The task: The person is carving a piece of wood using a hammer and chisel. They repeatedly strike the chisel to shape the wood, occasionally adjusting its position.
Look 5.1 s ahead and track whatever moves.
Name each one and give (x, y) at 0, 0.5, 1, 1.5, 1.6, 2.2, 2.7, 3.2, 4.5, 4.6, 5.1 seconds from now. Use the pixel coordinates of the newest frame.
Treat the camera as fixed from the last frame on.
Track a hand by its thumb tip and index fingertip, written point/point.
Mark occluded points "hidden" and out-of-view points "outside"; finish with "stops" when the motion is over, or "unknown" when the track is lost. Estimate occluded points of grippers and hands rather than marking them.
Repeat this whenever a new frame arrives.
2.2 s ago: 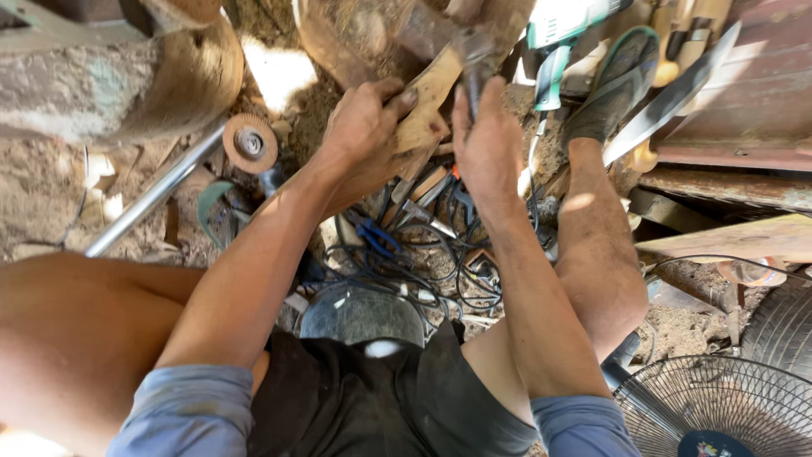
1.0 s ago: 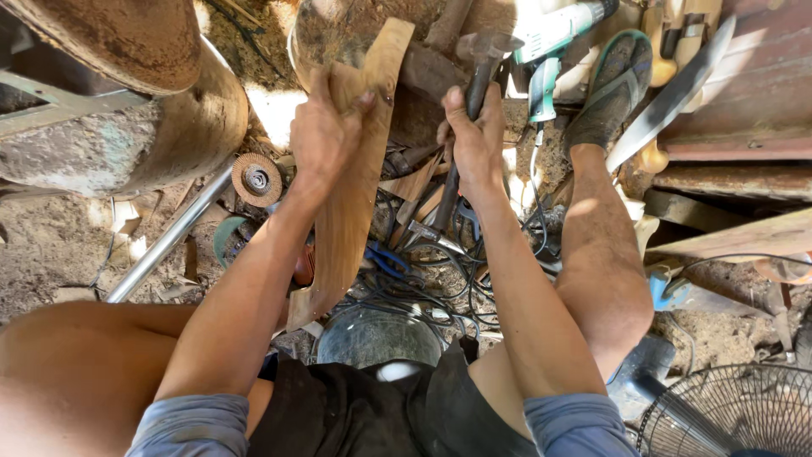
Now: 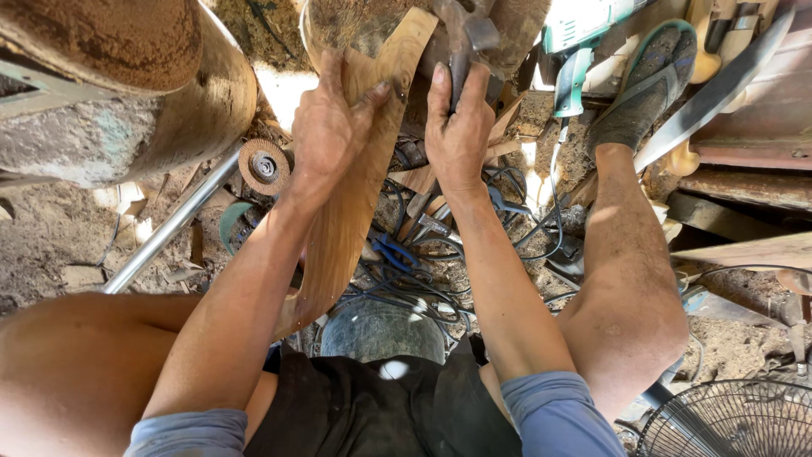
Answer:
curved wooden knife sheath: (353, 182) (335, 202) (333, 189) (354, 169) (354, 170) (346, 172) (345, 177) (348, 176) (450, 253) (460, 236) (440, 37)
small metal hammer with dark handle: (461, 66) (464, 83) (484, 80) (467, 85) (459, 89) (460, 72) (444, 79) (448, 76) (595, 149) (606, 144) (568, 176)
left hand: (379, 89)/(332, 56) (369, 75)/(374, 99) (361, 79)/(374, 109) (373, 91)/(339, 63) (381, 83)/(340, 42) (370, 92)/(338, 66) (374, 92)/(339, 62) (377, 92)/(341, 56) (499, 184)/(512, 191) (473, 156)/(467, 125) (496, 202)/(495, 139)
right hand: (439, 77)/(450, 82) (444, 86)/(455, 94) (464, 84)/(464, 87) (450, 86)/(456, 98) (443, 90)/(453, 92) (438, 87)/(451, 70) (425, 87)/(442, 87) (427, 89)/(438, 84) (546, 160)/(565, 134) (560, 147)/(583, 129) (593, 142)/(588, 137)

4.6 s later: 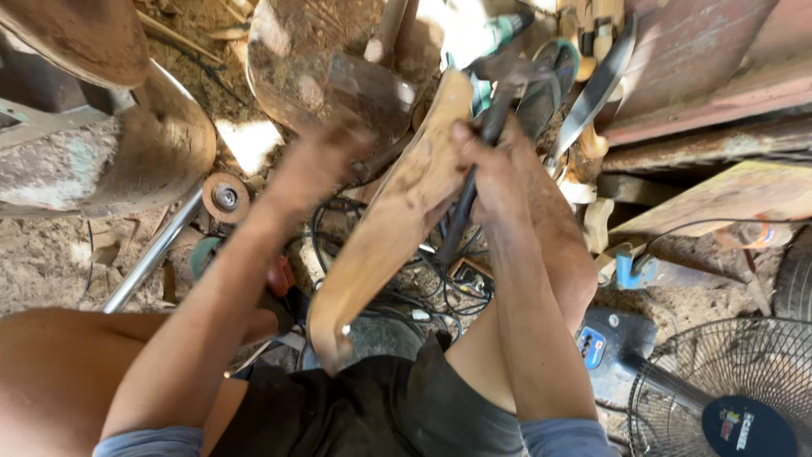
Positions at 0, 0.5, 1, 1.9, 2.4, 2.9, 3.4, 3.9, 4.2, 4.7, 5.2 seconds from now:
curved wooden knife sheath: (393, 222) (354, 69) (270, 51) (326, 49) (328, 51) (327, 49) (327, 40) (474, 172) (355, 173) (320, 148) (319, 144)
small metal hammer with dark handle: (492, 124) (486, 164) (441, 159) (377, 73) (368, 85) (368, 80) (377, 79) (423, 109) (395, 129) (402, 121) (372, 56)
left hand: (379, 144)/(378, 126) (400, 175)/(408, 138) (276, 54)/(241, 17) (297, 29)/(294, 6) (305, 14)/(301, 9) (301, 11)/(305, 9) (299, 9)/outside (350, 112)/(358, 90) (261, 65)/(253, 36) (310, 35)/(297, 42) (316, 33)/(302, 26)
right hand: (455, 132)/(475, 117) (496, 132)/(494, 130) (412, 159)/(424, 160) (361, 86)/(376, 85) (357, 96)/(373, 92) (355, 91)/(372, 86) (363, 85)/(374, 85) (386, 124)/(379, 133) (371, 160)/(379, 122) (383, 124)/(389, 130) (361, 63)/(370, 72)

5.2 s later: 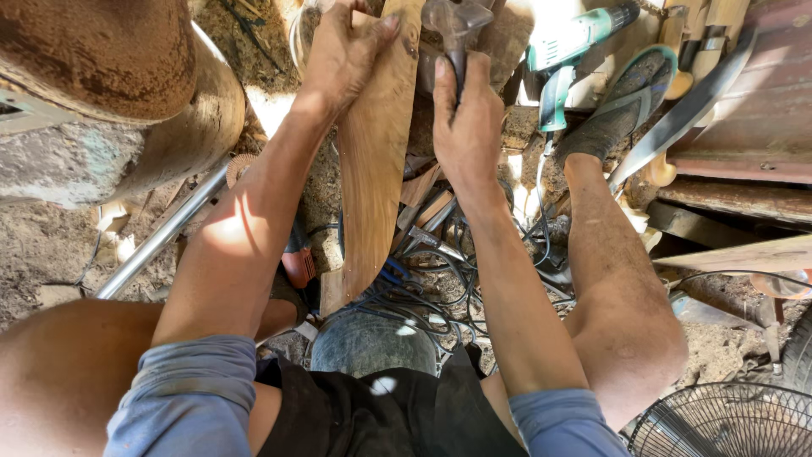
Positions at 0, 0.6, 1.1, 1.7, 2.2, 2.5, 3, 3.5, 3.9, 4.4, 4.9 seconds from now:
curved wooden knife sheath: (376, 146) (374, 148) (372, 145) (376, 146) (373, 145) (376, 142) (378, 140) (393, 128) (443, 180) (391, 166) (374, 97)
small metal hammer with dark handle: (457, 57) (461, 58) (450, 67) (462, 65) (449, 68) (451, 73) (453, 64) (478, 126) (502, 211) (473, 201) (532, 118)
left hand: (396, 20)/(375, 3) (389, 16)/outside (390, 14)/(372, 1) (392, 22)/(376, 17) (394, 10)/outside (391, 13)/outside (398, 15)/(373, 9) (397, 18)/(375, 13) (452, 71)/(438, 65) (412, 166)/(373, 117) (388, 47)/(328, 11)
right hand: (443, 65)/(448, 73) (444, 68)/(451, 67) (433, 71)/(444, 70) (441, 77)/(451, 71) (434, 75)/(445, 73) (435, 72)/(451, 83) (437, 73)/(448, 79) (449, 129)/(461, 116) (465, 225)/(478, 210) (454, 217)/(453, 197) (499, 156)/(505, 143)

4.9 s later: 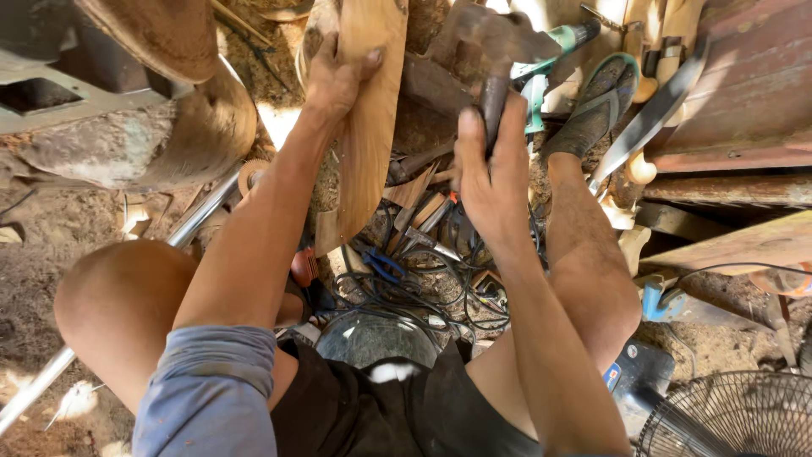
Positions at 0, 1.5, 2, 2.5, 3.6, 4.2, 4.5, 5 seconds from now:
curved wooden knife sheath: (370, 102) (377, 108) (378, 100) (381, 66) (363, 26) (379, 40) stops
small metal hammer with dark handle: (495, 91) (431, 77) (441, 68) (471, 92) (455, 89) (435, 66) (435, 59) (441, 71)
left hand: (381, 55)/(331, 31) (385, 51)/(352, 29) (385, 50)/(355, 26) (396, 47)/(378, 10) (366, 29)/outside (380, 26)/outside (377, 26)/outside (383, 37)/outside
right hand: (469, 123)/(476, 116) (421, 96)/(429, 105) (422, 96)/(433, 104) (484, 86)/(455, 118) (441, 113)/(442, 122) (426, 76)/(432, 87) (423, 83)/(430, 90) (432, 83)/(435, 87)

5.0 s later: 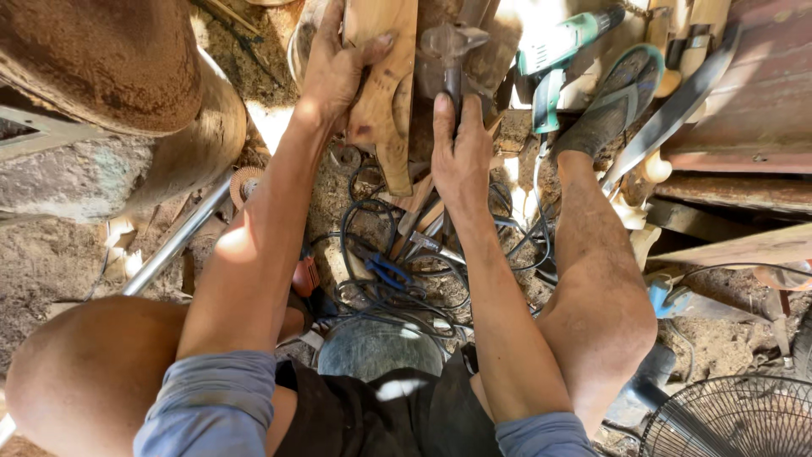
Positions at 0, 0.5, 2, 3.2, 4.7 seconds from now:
curved wooden knife sheath: (383, 44) (385, 45) (378, 37) (511, 24) (380, 105)
small metal hammer with dark handle: (453, 79) (452, 70) (440, 76) (512, 116) (449, 69)
left hand: (387, 39)/outside (394, 38)/outside (385, 35)/outside (418, 97)/(421, 45) (379, 18)/(352, 2)
right hand: (443, 94)/(445, 94) (442, 82)/(443, 95) (428, 94)/(435, 103) (561, 104)/(492, 127) (431, 92)/(441, 107)

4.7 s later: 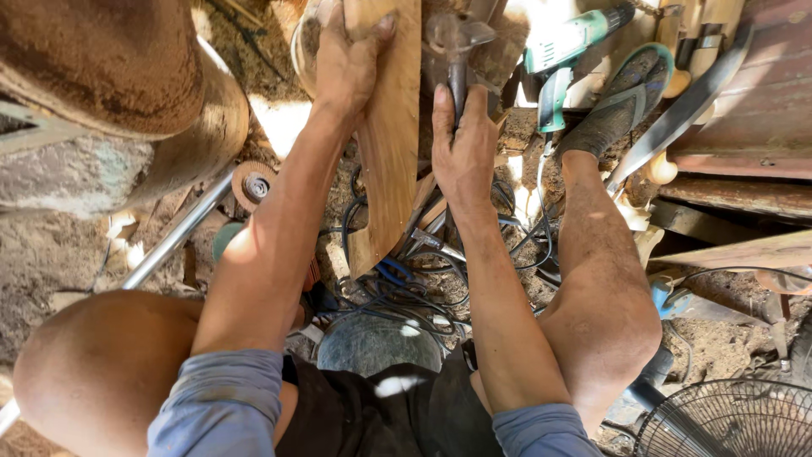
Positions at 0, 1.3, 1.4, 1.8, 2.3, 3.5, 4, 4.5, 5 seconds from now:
curved wooden knife sheath: (388, 108) (401, 91) (404, 89) (389, 69) (391, 80) (394, 75) (537, 14) (413, 81) (401, 80)
small metal hammer with dark handle: (458, 74) (467, 109) (469, 105) (465, 85) (439, 84) (450, 68) (514, 111) (484, 118) (481, 77)
left hand: (390, 22)/(363, 6) (411, 52)/(375, 27) (404, 64)/(357, 43) (401, 19)/outside (403, 22)/(367, 6) (396, 33)/(367, 25) (426, 65)/(418, 6) (409, 38)/(358, 18) (414, 42)/(394, 2)
right hand: (441, 96)/(450, 111) (428, 131)/(447, 132) (433, 125)/(448, 133) (440, 108)/(450, 116) (434, 96)/(441, 107) (435, 103)/(444, 109) (572, 102)/(494, 126) (449, 150)/(456, 137) (471, 99)/(471, 102)

